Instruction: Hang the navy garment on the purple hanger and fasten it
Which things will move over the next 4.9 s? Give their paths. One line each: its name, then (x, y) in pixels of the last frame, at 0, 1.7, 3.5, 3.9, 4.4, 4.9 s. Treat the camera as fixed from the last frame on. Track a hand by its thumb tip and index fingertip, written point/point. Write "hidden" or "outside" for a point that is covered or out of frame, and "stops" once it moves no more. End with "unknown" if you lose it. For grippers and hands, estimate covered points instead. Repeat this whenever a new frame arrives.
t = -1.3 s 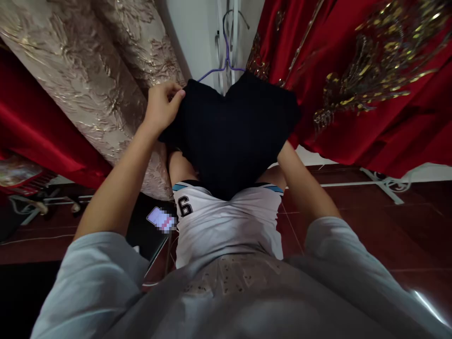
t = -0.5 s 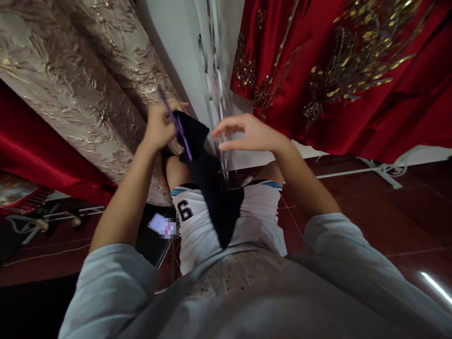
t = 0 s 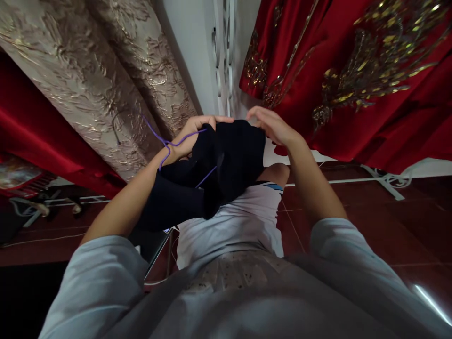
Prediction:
navy garment: (215, 168) (232, 120) (224, 141) (218, 137) (225, 132) (218, 130)
purple hanger: (177, 151) (259, 50) (233, 69) (231, 76) stops
left hand: (226, 136)/(211, 138) (192, 102)/(183, 101) (178, 152)/(177, 154) (181, 154)/(178, 155) (224, 170)/(223, 171) (231, 150)/(229, 149)

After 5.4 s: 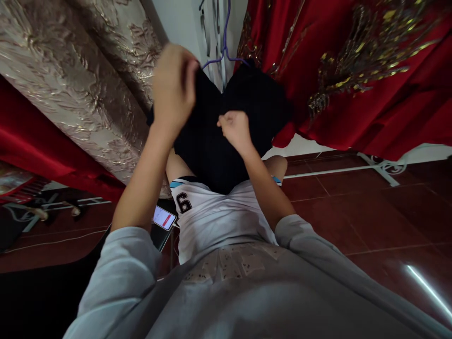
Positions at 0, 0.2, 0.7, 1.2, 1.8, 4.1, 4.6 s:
navy garment: (222, 132) (217, 125) (238, 159) (234, 149) (198, 139) (251, 96) (190, 170)
purple hanger: (225, 60) (225, 60) (225, 60) (225, 60) (213, 74) outside (177, 124)
left hand: (187, 67)/(189, 68) (143, 101)/(150, 102) (228, 127)/(229, 131) (221, 176)/(216, 178) (152, 100)/(143, 111) (193, 46)/(200, 44) (190, 154)/(186, 152)
right hand: (220, 114)/(221, 125) (213, 131)/(213, 141) (223, 150)/(226, 140) (230, 105)/(231, 102) (219, 119)/(222, 124) (342, 78)/(312, 73) (237, 132)/(233, 120)

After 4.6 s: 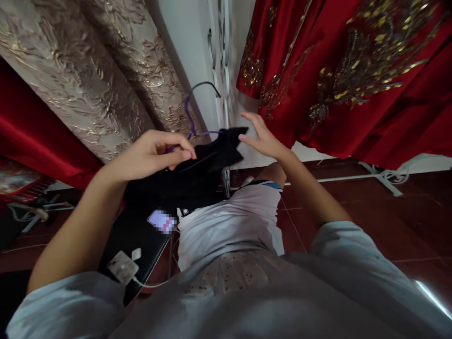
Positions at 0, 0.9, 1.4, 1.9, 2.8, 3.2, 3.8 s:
navy garment: (194, 174) (234, 129) (228, 132) (227, 129) (225, 137) (223, 125) (224, 174)
purple hanger: (192, 134) (220, 75) (214, 79) stops
left hand: (195, 158)/(192, 157) (218, 145)/(225, 123) (216, 135)/(211, 140) (216, 157)/(209, 152) (233, 95)/(226, 96) (158, 117)/(163, 120) (228, 139)/(229, 142)
right hand: (239, 139)/(236, 127) (304, 86)/(291, 93) (230, 143)/(226, 160) (223, 151)/(227, 164) (224, 87)/(226, 103) (213, 142)/(217, 152) (220, 154)/(220, 152)

